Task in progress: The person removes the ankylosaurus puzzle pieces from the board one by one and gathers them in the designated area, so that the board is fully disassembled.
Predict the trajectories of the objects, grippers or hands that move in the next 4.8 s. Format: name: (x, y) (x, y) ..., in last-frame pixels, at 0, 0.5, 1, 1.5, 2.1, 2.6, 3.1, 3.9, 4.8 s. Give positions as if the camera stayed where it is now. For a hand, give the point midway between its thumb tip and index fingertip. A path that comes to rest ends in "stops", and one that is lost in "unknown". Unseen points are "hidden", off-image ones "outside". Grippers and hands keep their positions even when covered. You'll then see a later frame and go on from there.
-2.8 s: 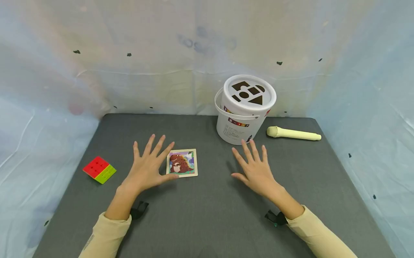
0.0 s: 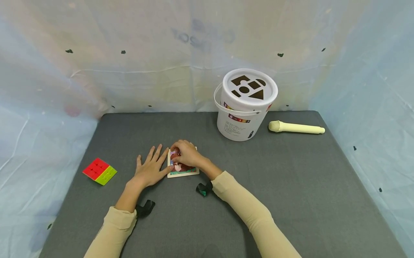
purple and brown corner puzzle piece: (173, 154) (174, 154) (174, 153) (198, 152) (204, 155) hidden hidden hidden (204, 156)
purple and brown edge puzzle piece: (183, 154) (183, 154) (183, 154) (183, 154) (183, 154) (183, 154) (182, 154) (183, 152) (215, 155)
right hand: (168, 156) (168, 155) (168, 153) (192, 149) (198, 156) (177, 156) (173, 157) (175, 151) (211, 155)

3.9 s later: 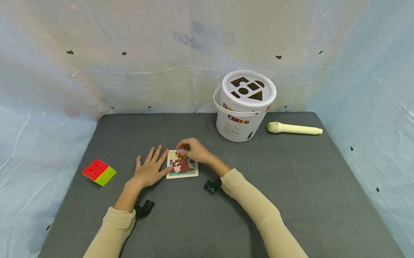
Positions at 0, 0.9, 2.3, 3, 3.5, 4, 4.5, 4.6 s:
purple and brown edge puzzle piece: (183, 153) (215, 156) hidden hidden hidden hidden (216, 157) (216, 157)
white and green corner puzzle piece: (191, 154) (191, 154) (191, 154) (191, 154) (190, 154) (191, 153) (213, 148) (220, 149)
right hand: (175, 152) (210, 156) (191, 156) (183, 159) (183, 160) (184, 153) (208, 147) (214, 148)

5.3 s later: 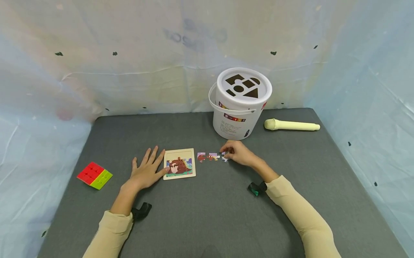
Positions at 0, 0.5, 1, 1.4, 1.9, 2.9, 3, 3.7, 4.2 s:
blue and brown edge puzzle piece: (171, 164) (171, 164) (171, 164) (171, 164) (171, 164) (171, 163) (171, 163) (197, 161) (201, 168)
right hand: (219, 155) (220, 156) (219, 154) (190, 155) (168, 164) (168, 163) (168, 163) (194, 160) (198, 169)

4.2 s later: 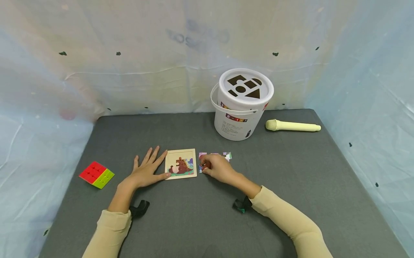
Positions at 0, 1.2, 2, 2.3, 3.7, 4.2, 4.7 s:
brown four-tab puzzle piece: (180, 163) (180, 163) (180, 162) (186, 157) (216, 167) hidden hidden
right hand: (199, 169) (175, 164) (176, 161) (182, 156) (210, 168) (194, 164) (184, 164)

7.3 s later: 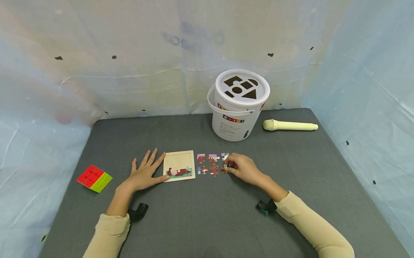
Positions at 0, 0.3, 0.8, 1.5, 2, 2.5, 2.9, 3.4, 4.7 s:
pink and green corner puzzle piece: (170, 173) (170, 173) (170, 173) (170, 173) (170, 173) (170, 173) (170, 173) (170, 173) (200, 185)
right hand: (222, 169) (222, 169) (221, 169) (171, 170) (164, 171) (166, 174) (165, 171) (165, 173) (195, 186)

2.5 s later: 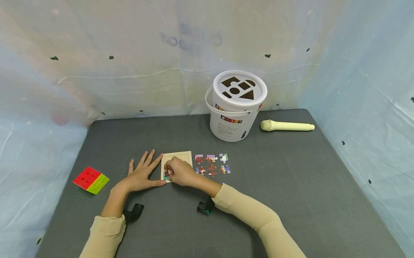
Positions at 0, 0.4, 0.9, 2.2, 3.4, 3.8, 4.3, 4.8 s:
pink and green corner puzzle piece: (168, 174) (168, 174) (168, 174) (198, 185) hidden (199, 187) stops
right hand: (164, 175) (162, 172) (162, 174) (193, 186) (169, 177) (170, 178) (171, 174) (174, 172)

